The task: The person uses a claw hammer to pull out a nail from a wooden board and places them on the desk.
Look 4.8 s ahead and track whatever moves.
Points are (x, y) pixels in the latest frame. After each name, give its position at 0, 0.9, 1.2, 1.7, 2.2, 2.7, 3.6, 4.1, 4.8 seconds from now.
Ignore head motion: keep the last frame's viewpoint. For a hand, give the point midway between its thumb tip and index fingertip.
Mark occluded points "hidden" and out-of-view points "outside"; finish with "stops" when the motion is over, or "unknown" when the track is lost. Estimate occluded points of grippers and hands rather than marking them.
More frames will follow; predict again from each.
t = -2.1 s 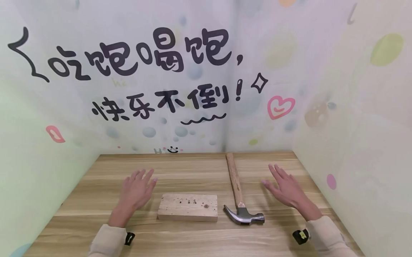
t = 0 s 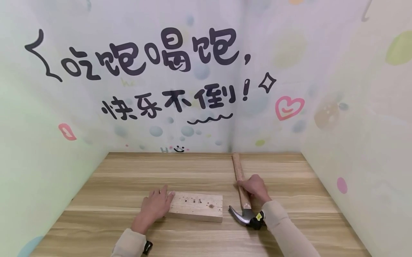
claw hammer with wooden handle: (243, 194) (249, 191) (251, 188) (252, 187) (255, 188) (259, 187) (252, 177) (233, 178) (215, 177)
wooden board: (194, 206) (195, 205) (199, 203) (200, 203) (203, 202) (207, 201) (213, 201) (216, 203) (217, 204)
left hand: (169, 189) (174, 192) (177, 189) (178, 185) (181, 182) (189, 178) (203, 174) (210, 174) (209, 176)
right hand: (240, 185) (243, 180) (245, 175) (245, 171) (251, 171) (253, 172) (242, 170) (222, 178) (205, 180)

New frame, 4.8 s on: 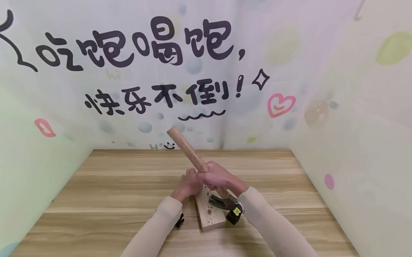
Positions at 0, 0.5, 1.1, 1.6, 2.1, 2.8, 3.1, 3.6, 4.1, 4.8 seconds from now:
claw hammer with wooden handle: (207, 176) (203, 174) (203, 174) (207, 174) (210, 174) (216, 173) (216, 173) (226, 173) (243, 168) (244, 165)
small metal nail: hidden hidden hidden hidden hidden hidden hidden (217, 193) (225, 192) (227, 194)
right hand: (197, 180) (188, 179) (188, 178) (191, 176) (198, 178) (204, 177) (205, 177) (217, 174) (233, 166) (234, 164)

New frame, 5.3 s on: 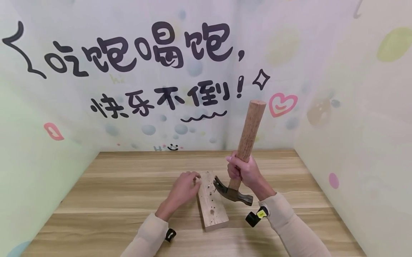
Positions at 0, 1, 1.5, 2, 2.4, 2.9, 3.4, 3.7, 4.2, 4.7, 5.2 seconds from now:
claw hammer with wooden handle: (241, 164) (236, 166) (233, 170) (229, 174) (228, 175) (228, 176) stops
small metal nail: (215, 188) (210, 188) (207, 188) (192, 187) (180, 189) (179, 190) (177, 191) stops
left hand: (201, 180) (212, 194) (207, 190) (193, 191) (181, 191) (176, 193) (174, 194) (174, 194) (177, 189) (192, 178) (201, 173)
right hand: (231, 163) (225, 165) (223, 168) (219, 174) (218, 175) (217, 177) (217, 178) (217, 178) (217, 178) (215, 180) (213, 180)

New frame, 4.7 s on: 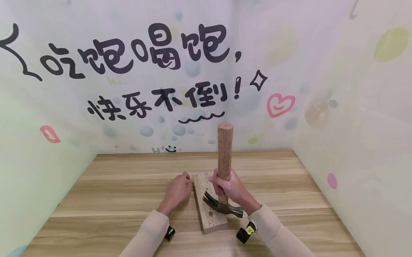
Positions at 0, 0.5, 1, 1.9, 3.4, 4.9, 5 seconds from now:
claw hammer with wooden handle: (224, 179) (223, 179) (216, 178) (200, 173) (206, 171) (220, 173) (220, 173)
left hand: (190, 179) (199, 174) (201, 174) (198, 178) (199, 176) stops
right hand: (212, 181) (211, 181) (206, 180) (191, 176) (196, 172) (210, 174) (210, 174)

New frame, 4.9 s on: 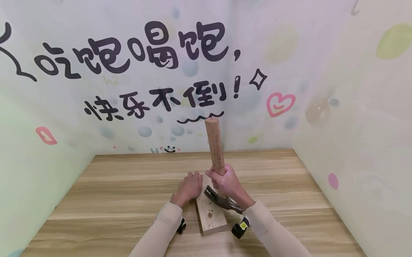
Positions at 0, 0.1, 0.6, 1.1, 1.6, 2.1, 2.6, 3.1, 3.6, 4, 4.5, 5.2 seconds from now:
claw hammer with wooden handle: (220, 174) (219, 174) (223, 177) (228, 178) (231, 175) (236, 172) (237, 172) (235, 174) (231, 176) (229, 177) (225, 178) (222, 179)
small metal nail: hidden hidden hidden (209, 191) (207, 189) (210, 191) (209, 192) (206, 194) (206, 192) (203, 191) (193, 189) (169, 191)
left hand: (200, 175) (200, 176) (200, 176) (200, 175) (200, 175) (197, 175) (200, 185) (210, 195) (208, 195) (206, 193) (194, 190) (169, 194)
right hand: (209, 175) (209, 175) (211, 178) (217, 177) (219, 175) (226, 172) (227, 172) (224, 174) (221, 176) (218, 177) (214, 178) (210, 179)

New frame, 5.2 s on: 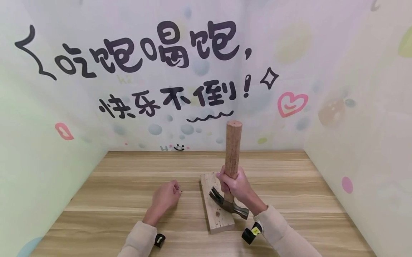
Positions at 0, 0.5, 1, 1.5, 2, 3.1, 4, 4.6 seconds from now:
claw hammer with wooden handle: (231, 178) (229, 178) (229, 178) (229, 179) (229, 178) (228, 178) (222, 172) (213, 168)
left hand: (178, 191) (174, 193) (174, 193) (174, 193) (188, 179) (209, 172) stops
right hand: (219, 178) (217, 180) (217, 180) (217, 180) (216, 180) (215, 180) (212, 172) (203, 166)

